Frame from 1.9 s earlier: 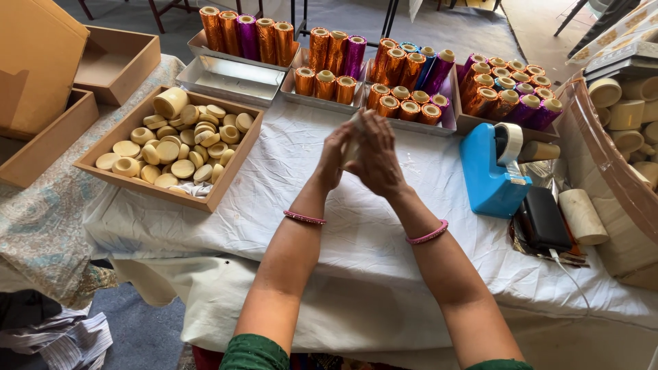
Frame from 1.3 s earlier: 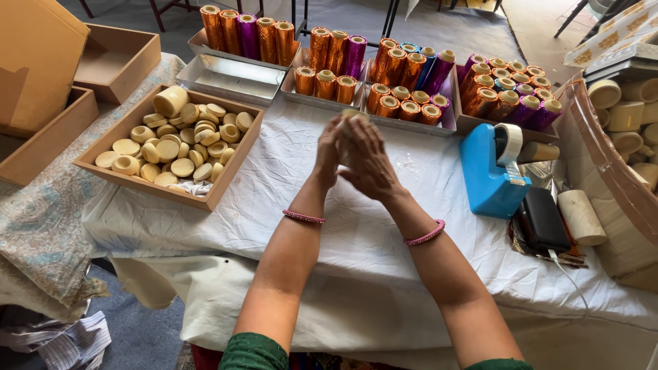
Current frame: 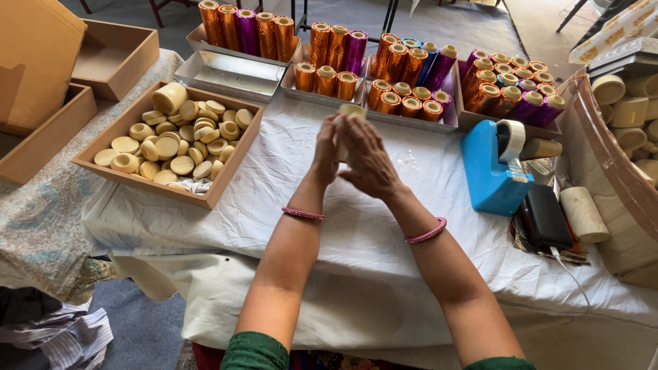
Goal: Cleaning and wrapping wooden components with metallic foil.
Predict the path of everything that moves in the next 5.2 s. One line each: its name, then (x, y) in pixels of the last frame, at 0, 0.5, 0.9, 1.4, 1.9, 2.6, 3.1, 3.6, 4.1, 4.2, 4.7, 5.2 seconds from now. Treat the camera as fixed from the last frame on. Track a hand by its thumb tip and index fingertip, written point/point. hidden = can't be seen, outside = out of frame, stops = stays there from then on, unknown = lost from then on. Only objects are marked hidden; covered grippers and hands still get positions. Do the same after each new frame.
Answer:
pale wooden cylinder: (347, 132) (341, 123) (354, 143) (350, 149) (347, 122) (346, 123) (347, 149) (353, 155) (348, 152) (350, 159) (350, 122) (354, 125)
white wiping cloth: hidden (340, 130) (366, 108) (355, 117) (344, 126) (345, 130) (358, 121) (368, 112) (353, 119) (360, 115) (345, 127) hidden
left hand: (332, 117)/(345, 111) (326, 117)/(335, 111) (357, 128)/(362, 118) (353, 126)/(360, 119) (330, 120)/(340, 105) (329, 122)/(339, 105) (349, 126)/(358, 112) (356, 129)/(366, 119) (346, 124)/(361, 119) (357, 129)/(367, 119) (331, 120)/(342, 108) (344, 125)/(351, 110)
right hand: (331, 177)/(347, 122) (323, 192)/(323, 139) (346, 159)/(369, 110) (347, 155)/(362, 111) (322, 192)/(325, 139) (322, 196)/(322, 144) (330, 183)/(342, 129) (348, 157)/(362, 114) (334, 171)/(343, 123) (343, 160)/(352, 118) (325, 186)/(327, 137) (328, 185)/(340, 128)

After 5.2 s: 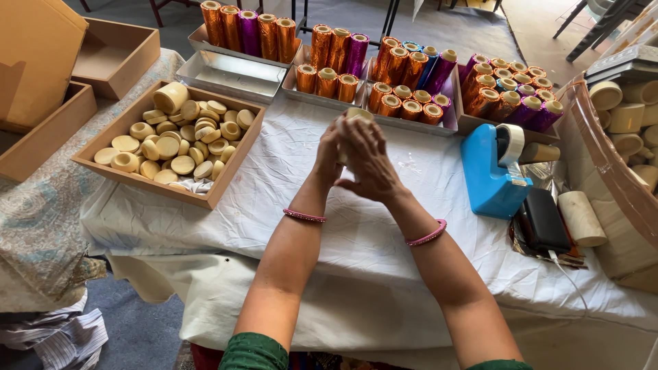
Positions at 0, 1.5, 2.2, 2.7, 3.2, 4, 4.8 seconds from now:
pale wooden cylinder: (355, 125) (296, 122) (326, 158) (372, 158) (364, 155) (358, 123) (342, 139)
orange and silver foil sheet: hidden (601, 323) (601, 323) outside outside (397, 174) (364, 161)
silver and orange foil piece with blue patches: hidden hidden hidden hidden outside (492, 163) (492, 163)
left hand: (345, 126)/(351, 111) (304, 129)/(290, 111) (341, 167)/(325, 159) (383, 174)/(363, 152) (378, 171)/(359, 146) (365, 119)/(356, 114) (361, 141)/(337, 143)
right hand: (329, 185)/(341, 128) outside outside outside outside (390, 205)/(393, 195) (374, 181)/(393, 145)

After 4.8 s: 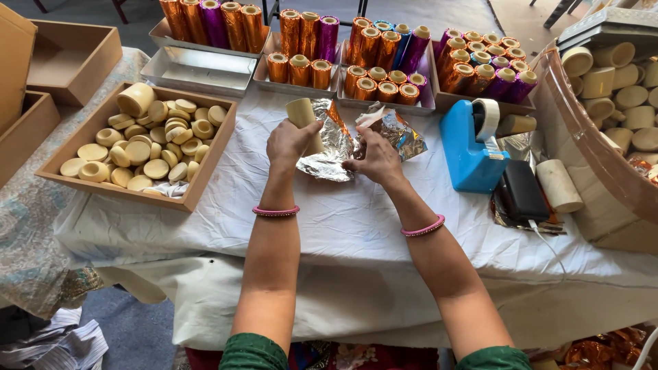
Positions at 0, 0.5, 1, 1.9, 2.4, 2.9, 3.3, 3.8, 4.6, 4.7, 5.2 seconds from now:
pale wooden cylinder: (305, 125) (322, 131) (349, 142) (352, 139) (370, 122) (355, 136) (339, 154) stops
orange and silver foil sheet: (329, 147) (335, 145) (337, 152) (336, 156) (340, 156) (337, 157) (334, 151) (333, 152) (336, 157) stops
silver and orange foil piece with blue patches: (398, 135) (398, 135) (398, 135) (398, 135) (398, 135) (398, 135) (398, 135) (398, 135) (432, 158) (433, 156) (413, 158)
left hand: (324, 126)/(302, 130) (336, 123)/(300, 102) (326, 165)/(320, 136) (332, 183)/(321, 138) (332, 184)/(321, 137) (329, 182)/(318, 136) (322, 180)/(318, 137) (321, 179)/(320, 136) (331, 164)/(337, 143) (331, 165)/(337, 143) (327, 172)/(334, 141)
right hand: (342, 167)/(359, 128) (348, 158)/(355, 133) (350, 157)/(352, 129) (339, 147)/(366, 105) (364, 130)/(390, 97) (357, 135)/(376, 117) (347, 161)/(343, 140) (336, 166)/(336, 138) (376, 134)/(382, 133) (372, 145)/(380, 142) (388, 167)/(398, 150)

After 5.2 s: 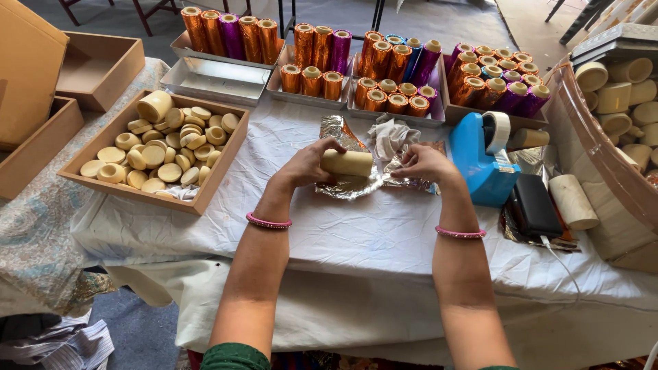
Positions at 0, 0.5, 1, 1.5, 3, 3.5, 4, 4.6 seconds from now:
pale wooden cylinder: (347, 162) (349, 160) (355, 161) (353, 156) hidden (365, 155) stops
orange and silver foil sheet: (347, 170) (350, 169) (343, 146) (347, 148) (342, 142) (351, 145) stops
silver and orange foil piece with blue patches: (416, 169) (443, 145) (442, 169) (446, 174) (371, 179) (523, 127) hidden hidden
left hand: (335, 183)/(343, 152) (334, 176)/(344, 148) (370, 197)/(362, 150) (363, 151)/(355, 150) (359, 173)/(358, 150) (365, 171)/(359, 162) stops
right hand: (396, 179)/(406, 163) (403, 160)/(402, 154) (381, 167)/(381, 161) (379, 170)/(386, 164) (361, 169)/(363, 152) (528, 123)/(544, 119) outside outside

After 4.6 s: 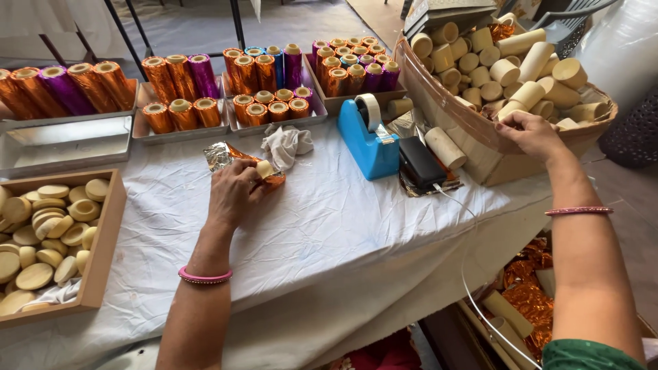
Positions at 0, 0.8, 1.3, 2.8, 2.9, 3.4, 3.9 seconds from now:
pale wooden cylinder: (261, 170) (261, 166) (255, 170) (252, 185) (251, 177) (259, 171) (257, 172)
orange and silver foil sheet: (243, 163) (244, 159) (234, 162) (249, 171) (246, 166) (256, 169) (254, 169)
left hand: (267, 188)/(259, 179) (265, 188)/(258, 177) (266, 183)/(253, 173) (254, 181)/(251, 174) (258, 185)/(252, 175) (254, 174)/(251, 169) (255, 175)/(252, 170)
right hand: (496, 127)/(502, 125) (489, 153)/(513, 138) (401, 140)/(422, 118) (275, 196)/(262, 180) (271, 185)/(265, 173) (269, 164)/(273, 160) (261, 166)/(261, 166)

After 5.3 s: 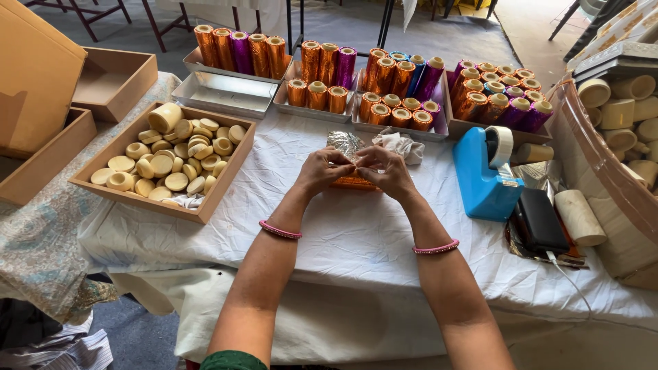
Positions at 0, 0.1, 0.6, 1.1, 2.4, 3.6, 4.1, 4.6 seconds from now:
left hand: (352, 169)/(351, 164) (353, 169)/(351, 164) (352, 168)/(349, 163) (350, 166)/(348, 160) (351, 167)/(349, 159) (355, 166)/(354, 162) (355, 167)/(355, 163) (353, 164)/(351, 149)
right hand: (357, 171)/(356, 157) (358, 170)/(356, 156) (357, 167)/(357, 165) (359, 162)/(362, 156) (360, 164)/(359, 165) (421, 166)/(424, 161) (439, 162)/(444, 147) (354, 173)/(360, 165)

